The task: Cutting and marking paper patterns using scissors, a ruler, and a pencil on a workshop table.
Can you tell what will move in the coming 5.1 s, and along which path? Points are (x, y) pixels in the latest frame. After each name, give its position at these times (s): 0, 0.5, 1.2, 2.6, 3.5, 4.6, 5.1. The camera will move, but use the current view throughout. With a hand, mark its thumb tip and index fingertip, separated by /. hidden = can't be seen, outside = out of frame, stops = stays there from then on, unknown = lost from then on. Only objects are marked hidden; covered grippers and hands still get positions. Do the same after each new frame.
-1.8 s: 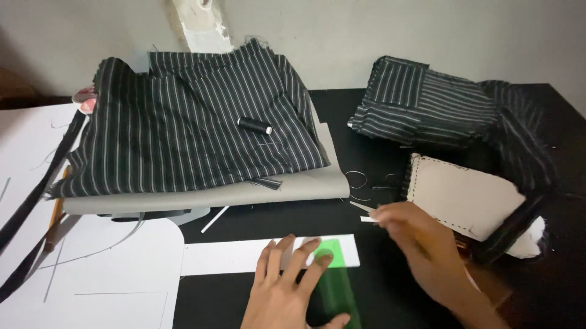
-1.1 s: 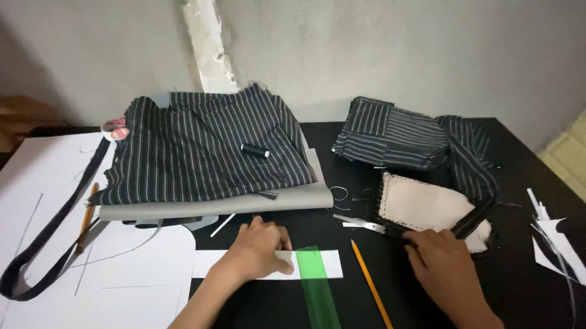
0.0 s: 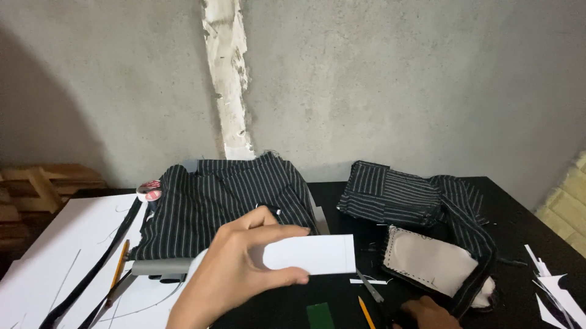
long white paper strip: (278, 254) (268, 264) (269, 243) (293, 254) stops
orange-handled scissors: (385, 309) (392, 298) (371, 293) stops
left hand: (306, 275)/(309, 230) (280, 296)/(299, 245) (303, 262)/(298, 219) (330, 270)/(324, 237) stops
right hand: (392, 327)/(400, 308) outside/(395, 301) (373, 316)/(357, 317) (366, 322)/(356, 312) outside/(357, 312) outside/(358, 316) (352, 327)/(358, 319)

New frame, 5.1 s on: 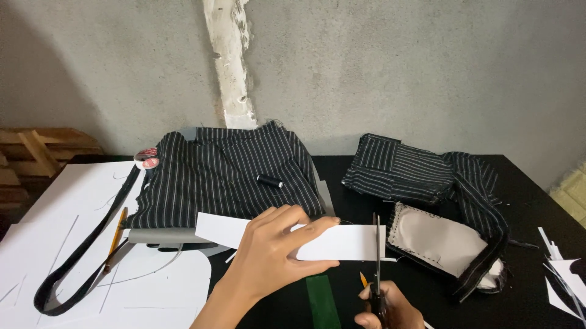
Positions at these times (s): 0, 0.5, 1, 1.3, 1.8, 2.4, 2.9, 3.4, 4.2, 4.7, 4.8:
long white paper strip: (299, 240) (297, 239) (318, 251) (315, 243) (299, 234) (266, 241) (240, 231) (230, 232) stops
orange-handled scissors: (378, 276) (398, 272) (426, 241) (440, 190) (350, 220) (318, 239) (339, 243) (337, 241) stops
left hand: (339, 257)/(334, 222) (337, 253)/(333, 220) (349, 269)/(343, 228) (318, 249)/(318, 234) (308, 219)/(289, 231) (275, 199)/(280, 198) (273, 250)/(274, 189) (261, 245)/(266, 187) (263, 246)/(267, 186) stops
right hand: (354, 309)/(361, 301) (374, 293)/(374, 294) (381, 254)/(389, 238) (388, 202)/(403, 189) (318, 245)/(330, 227) (298, 271)/(302, 252) (334, 278)/(330, 263) (330, 280)/(325, 260) (330, 286)/(324, 262) stops

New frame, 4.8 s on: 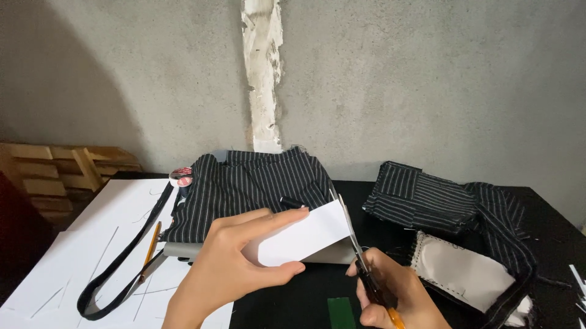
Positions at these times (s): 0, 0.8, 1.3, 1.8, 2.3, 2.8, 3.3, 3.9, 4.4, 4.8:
long white paper strip: (273, 249) (267, 249) (272, 249) (318, 269) (311, 279) (290, 287) stops
orange-handled scissors: (360, 264) (356, 263) (383, 248) (378, 245) (358, 256) (383, 268) (384, 268) (386, 268) (386, 268) (388, 263)
left hand: (301, 264)/(306, 211) (295, 263)/(302, 211) (302, 264)/(307, 215) (319, 228)/(320, 212) (321, 235)/(331, 232) (326, 256)/(317, 268) stops
right hand: (361, 305)/(349, 281) (347, 301)/(348, 283) (367, 269)/(364, 257) (350, 278)/(357, 252) (334, 278)/(339, 263) (383, 289)/(376, 281) (379, 289)/(375, 278) (379, 292)/(377, 279) (379, 286)/(379, 279) (377, 280)/(382, 275)

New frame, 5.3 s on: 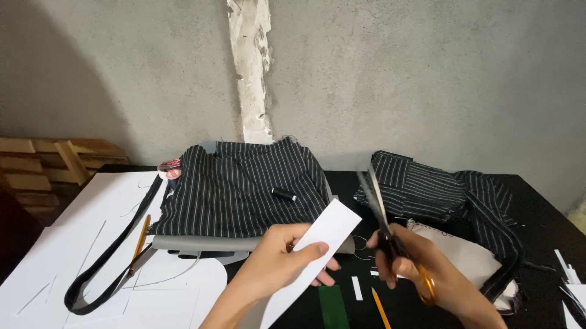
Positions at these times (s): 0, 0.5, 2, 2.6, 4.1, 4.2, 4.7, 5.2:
long white paper strip: (298, 281) (282, 267) (283, 274) (281, 273) (282, 276) (282, 277) (292, 278) (331, 246)
orange-handled scissors: (387, 236) (377, 259) (377, 260) (379, 256) (378, 259) (378, 259) (388, 224) (470, 198)
left hand: (327, 246)/(336, 245) (311, 233)/(316, 242) (314, 239)/(316, 250) (314, 238)/(316, 250) (317, 242)/(320, 255) (317, 242)/(320, 254) (327, 248)/(330, 254) (302, 260)/(302, 257)
right hand: (395, 259)/(369, 247) (374, 293)/(366, 273) (370, 284)/(365, 274) (367, 282)/(375, 274) (367, 284)/(366, 273) (368, 285)/(366, 273) (379, 249)/(374, 239) (430, 215)/(441, 204)

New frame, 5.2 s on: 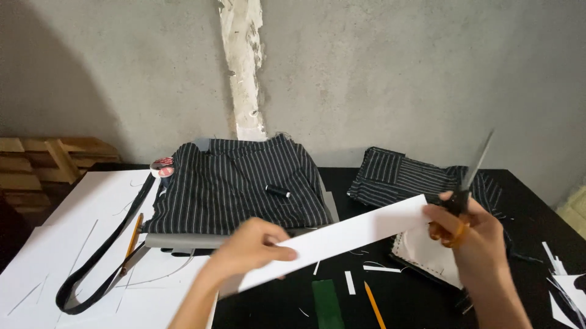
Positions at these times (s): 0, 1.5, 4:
long white paper strip: (325, 243) (296, 255) (245, 324)
orange-handled scissors: (461, 194) (403, 214) (407, 299)
translucent green ruler: (328, 307) (328, 307) outside
left hand: (297, 257)/(297, 254) (294, 239)/(309, 229) outside/(313, 327)
right hand: (423, 210)/(433, 200) (387, 230)/(386, 211) outside

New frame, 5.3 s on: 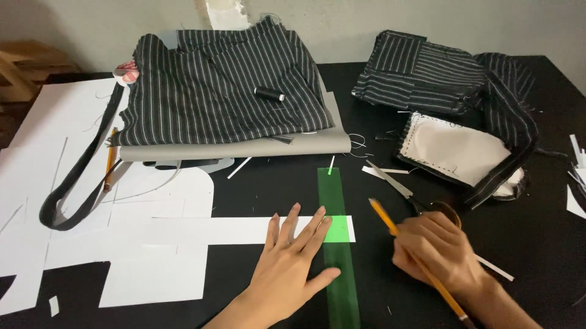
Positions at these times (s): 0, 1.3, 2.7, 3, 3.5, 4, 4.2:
yellow pencil: (421, 262) (385, 235) (389, 232) (390, 233) (390, 232) (392, 233) (413, 223)
right hand: (396, 241)/(399, 243) (367, 235)/(355, 206) (364, 233)/(357, 200) (365, 234)/(357, 200) (365, 234)/(358, 201) (365, 234)/(358, 199) (391, 207)/(382, 171)

